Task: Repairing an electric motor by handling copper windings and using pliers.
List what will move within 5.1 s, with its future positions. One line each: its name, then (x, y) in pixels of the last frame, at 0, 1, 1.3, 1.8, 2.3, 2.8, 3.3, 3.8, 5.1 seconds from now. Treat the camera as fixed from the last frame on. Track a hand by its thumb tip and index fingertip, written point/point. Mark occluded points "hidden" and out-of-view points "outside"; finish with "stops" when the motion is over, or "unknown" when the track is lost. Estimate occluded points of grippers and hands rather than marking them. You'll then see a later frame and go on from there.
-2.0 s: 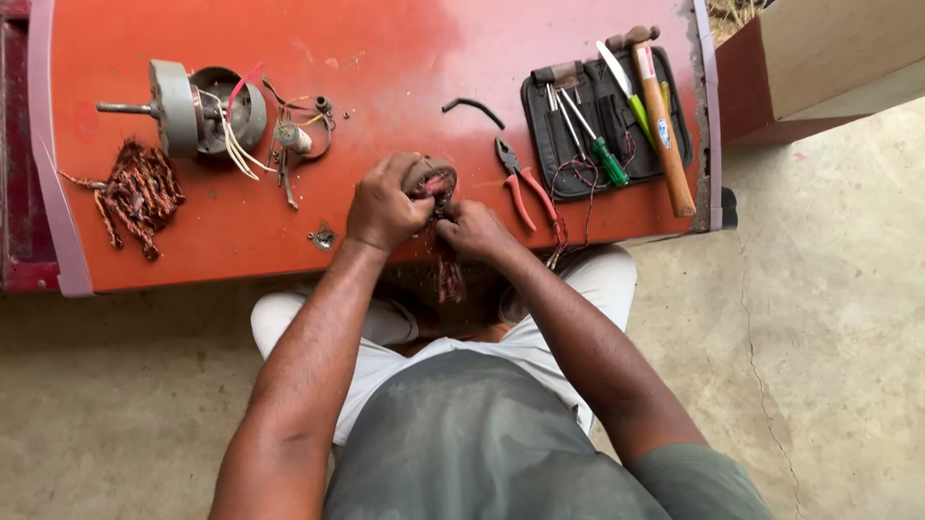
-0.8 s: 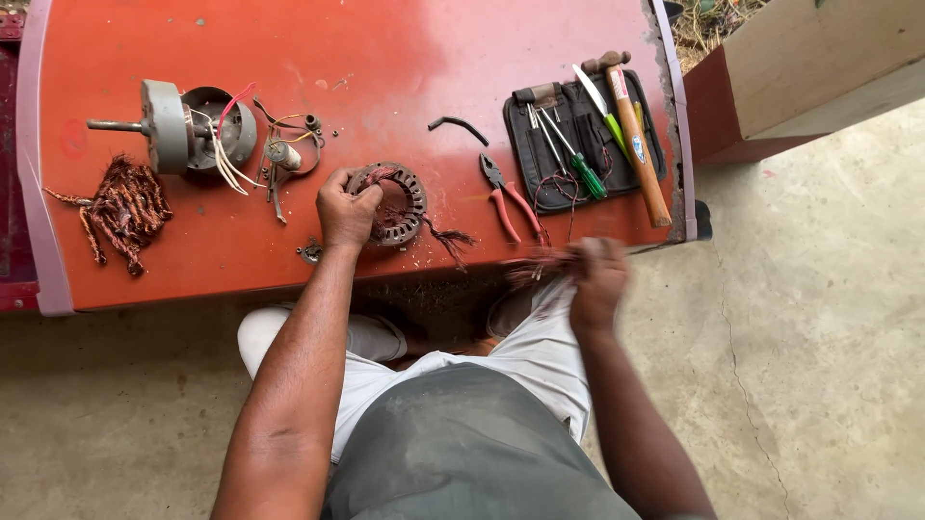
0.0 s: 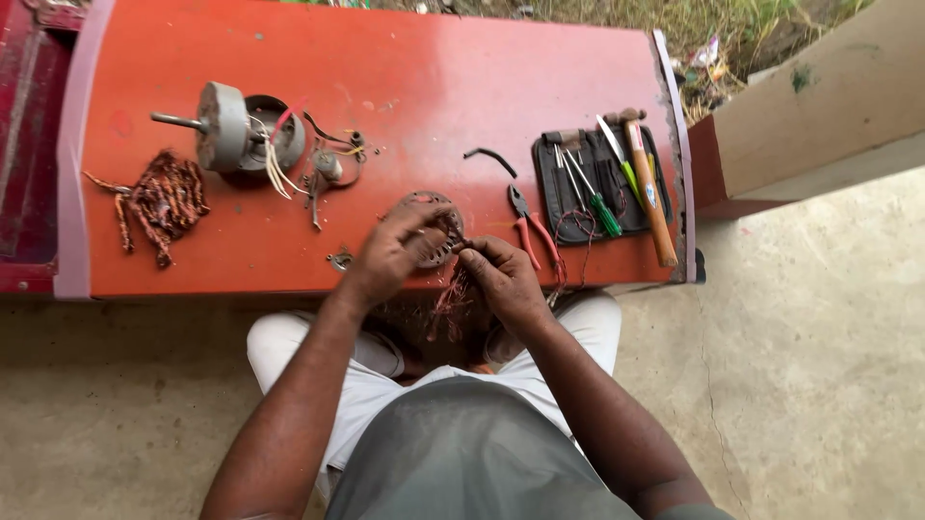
copper wire bundle: (458, 274) (401, 232) (402, 244) (414, 237) (416, 244) (447, 263) (437, 264) (432, 267) (450, 271)
left hand: (440, 235)/(446, 213) (377, 203)/(406, 217) (378, 206)/(401, 224) (378, 190)/(410, 189) (418, 238)/(420, 215) (420, 263)/(433, 248) (409, 268)/(427, 252) (418, 275)/(419, 261) (430, 272)/(431, 274)
right hand: (465, 253)/(457, 253) (421, 275)/(412, 285) (412, 274)/(415, 285) (433, 282)/(418, 276) (443, 282)/(436, 266) (452, 278)/(458, 207) (470, 265)/(459, 248) (461, 269)/(447, 255) (461, 295)/(449, 238)

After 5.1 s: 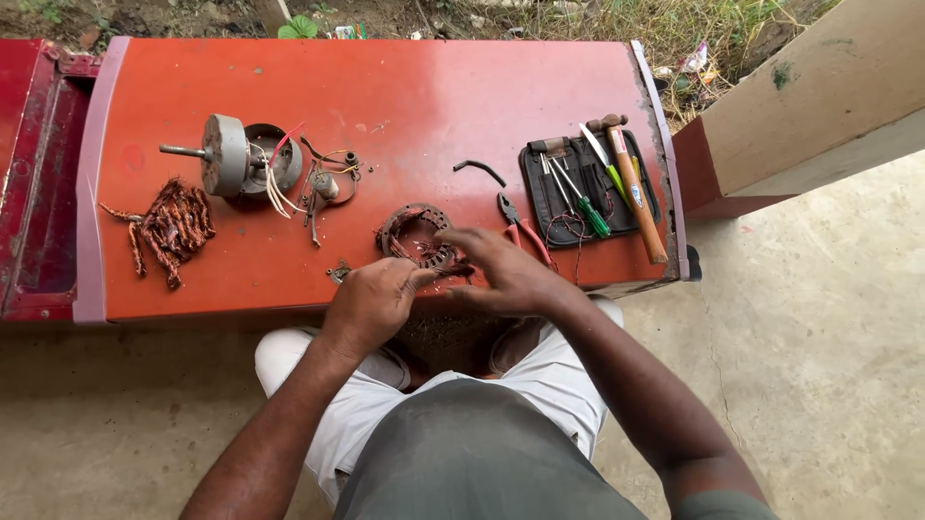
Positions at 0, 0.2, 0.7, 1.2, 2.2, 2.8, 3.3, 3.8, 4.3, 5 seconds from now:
round slotted motor stator: (418, 238) (418, 238) (418, 238) (418, 238) (418, 238) (418, 238) (418, 238) (418, 238) (423, 238) (439, 241)
copper wire bundle: (442, 272) (442, 286) (437, 299) (436, 277) (426, 308) (322, 306) (213, 234) hidden hidden hidden
copper wire bundle: (468, 264) (468, 264) (468, 264) (468, 264) (468, 264) (468, 264) (468, 264) (468, 264) (469, 261) (471, 291)
left hand: (424, 273)/(425, 276) (438, 283)/(428, 284) (431, 309)/(421, 286) (421, 278)/(422, 272) (418, 319)/(407, 303) (320, 319)/(320, 307) (226, 243)/(209, 236) (245, 269)/(231, 262) (418, 235)/(376, 215) (434, 229)/(412, 206)
right hand: (453, 292)/(439, 239) (448, 298)/(444, 285) (448, 309)/(432, 325) (450, 287)/(445, 269) (455, 313)/(455, 302) (337, 290)/(342, 284) (248, 258)/(247, 231) (334, 289)/(321, 275) (470, 271)/(468, 256) (457, 261)/(457, 274)

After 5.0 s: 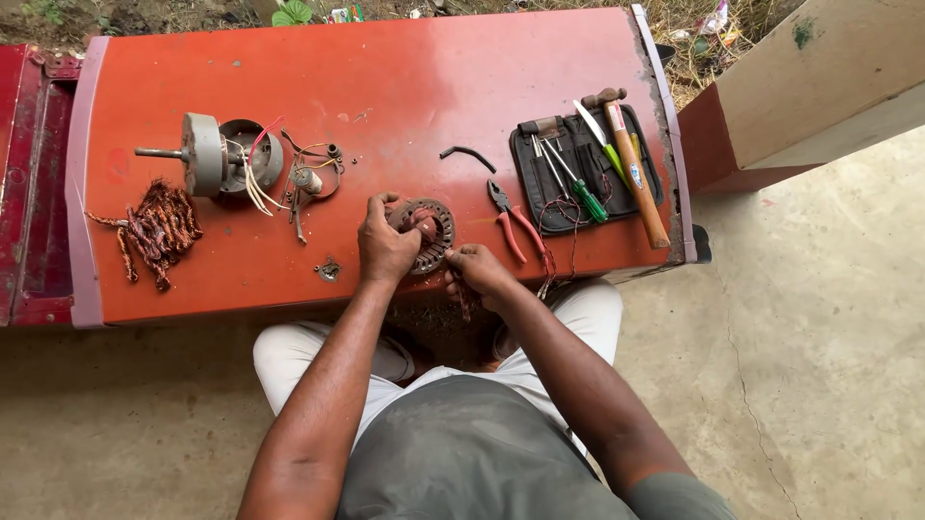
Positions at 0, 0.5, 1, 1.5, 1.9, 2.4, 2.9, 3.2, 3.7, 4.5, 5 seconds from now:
round slotted motor stator: (421, 235) (412, 228) (393, 231) (380, 235) stops
copper wire bundle: (460, 285) (465, 277) (488, 276) (426, 276) (403, 273) (420, 292) (411, 289) (402, 287) (393, 321) (404, 294) (391, 288)
left hand: (417, 221)/(392, 198) (408, 214)/(407, 194) (375, 214)/(364, 194) (396, 249)/(411, 244) (400, 257)/(409, 238) (404, 281)/(415, 252) (400, 286)/(405, 255) (390, 283)/(399, 265) (374, 319)/(384, 298) (403, 313)/(397, 278) (378, 283)/(379, 313)
right hand: (446, 251)/(447, 264) (463, 264)/(469, 278) (489, 274)/(482, 275) (439, 279)/(421, 279) (429, 266)/(416, 284) (428, 262)/(416, 290) (422, 294)/(407, 285) (413, 289)/(402, 290) (414, 320)/(402, 335) (426, 297)/(421, 296) (428, 289)/(414, 272)

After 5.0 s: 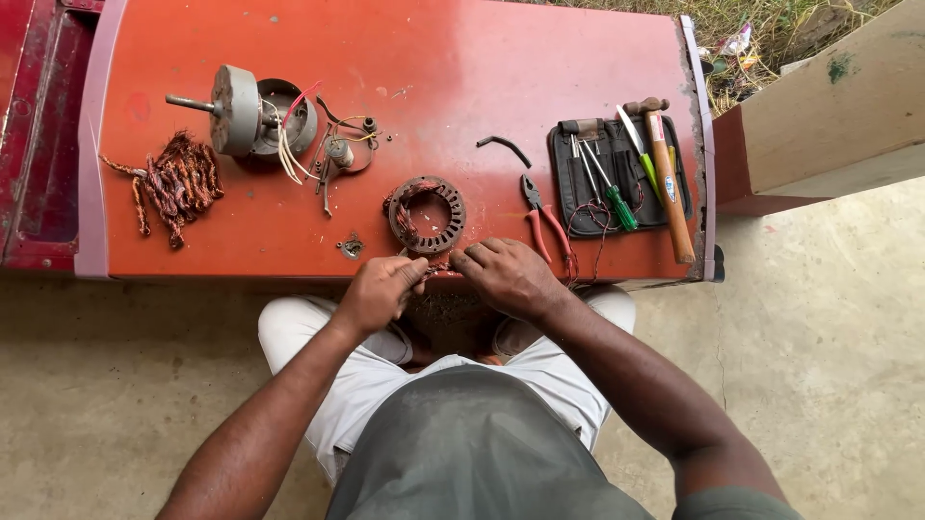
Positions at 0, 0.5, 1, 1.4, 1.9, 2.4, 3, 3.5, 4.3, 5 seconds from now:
round slotted motor stator: (426, 215) (426, 215) (426, 215) (426, 215) (426, 215) (426, 215) (426, 215) (436, 220) (454, 227) (450, 234)
copper wire bundle: (438, 267) (440, 280) (447, 275) (437, 261) (430, 263) (263, 228) hidden hidden hidden hidden
left hand: (420, 263)/(417, 292) (431, 290)/(417, 276) (445, 294)/(437, 260) (432, 272)/(426, 265) (422, 273)/(417, 264) (274, 236)/(271, 236) (225, 204)/(201, 203) (420, 233)/(405, 212) (427, 237)/(408, 210) (422, 242)/(425, 236)
right hand: (470, 273)/(459, 255) (458, 293)/(450, 284) (464, 285)/(459, 274) (469, 262)/(457, 250) (444, 244)/(439, 237) (308, 242)/(303, 226) (270, 235)/(258, 207) (471, 225)/(479, 205) (461, 239)/(477, 196) (461, 242)/(469, 203)

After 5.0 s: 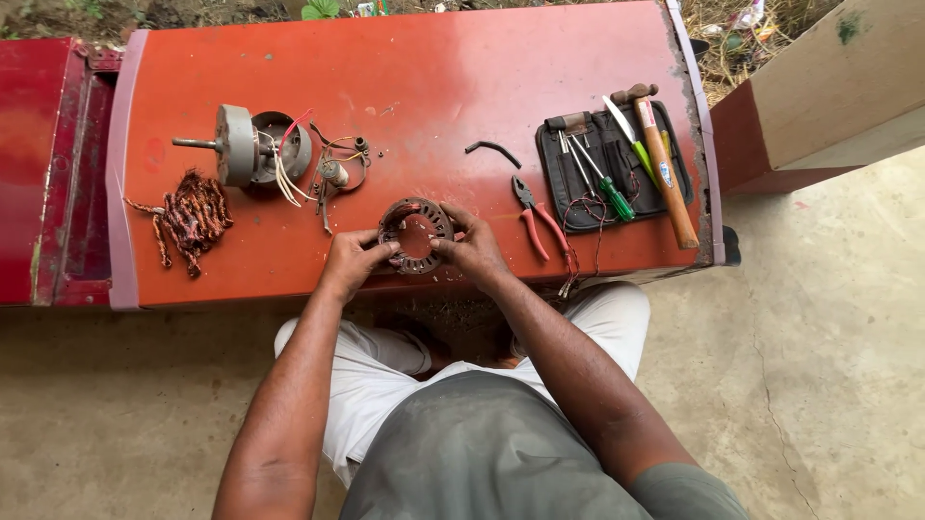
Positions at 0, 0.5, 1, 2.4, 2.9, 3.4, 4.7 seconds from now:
left hand: (396, 246)/(401, 239) (418, 226)/(406, 210) (408, 227)/(392, 211) (429, 210)/(408, 206) (438, 213)/(417, 209) stops
right hand: (433, 243)/(442, 204) (443, 246)/(445, 212) (440, 244)/(446, 211) (449, 245)/(452, 251) (434, 253)/(452, 240) (456, 240)/(457, 234) (452, 243)/(453, 238)

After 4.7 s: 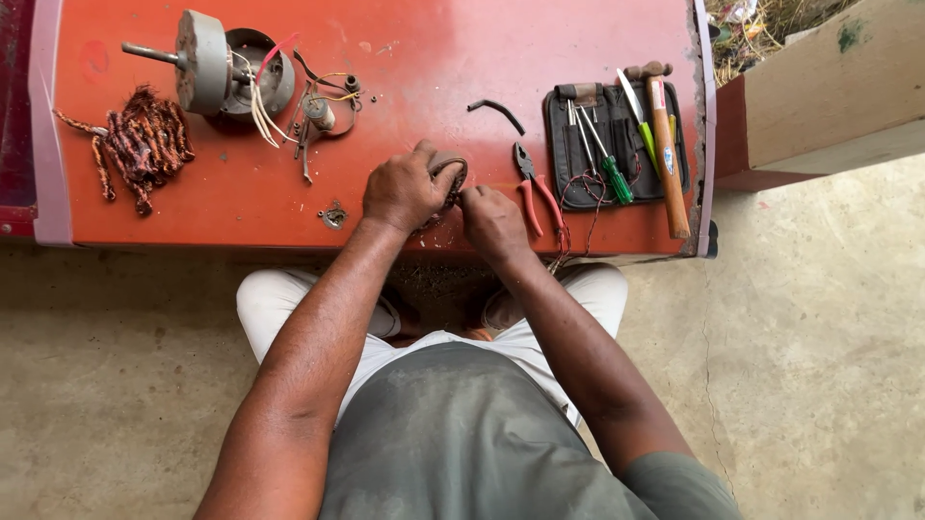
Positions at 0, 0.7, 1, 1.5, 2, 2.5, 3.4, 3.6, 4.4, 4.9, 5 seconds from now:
round slotted motor stator: (439, 185) (433, 187) (436, 187) (438, 188) (439, 192) (439, 188) (437, 195) (432, 191) (421, 190) (427, 192) (428, 193)
left hand: (461, 170)/(431, 161) (441, 164)/(422, 161) (440, 165)/(420, 165) (445, 167)/(423, 164) (448, 174)/(423, 165) (446, 174)/(421, 168) (442, 179)/(417, 171) (432, 173)/(411, 166) (384, 155)/(394, 177) (402, 165)/(402, 187) (403, 165)/(405, 186)
right hand: (463, 204)/(464, 199) (451, 225)/(450, 226) (423, 234)/(421, 237) (431, 228)/(428, 236) (439, 223)/(427, 228) (434, 232)/(437, 244) (431, 224)/(428, 241) (437, 223)/(432, 244) (443, 230)/(446, 216) (452, 225)/(456, 217) (454, 227)/(457, 219)

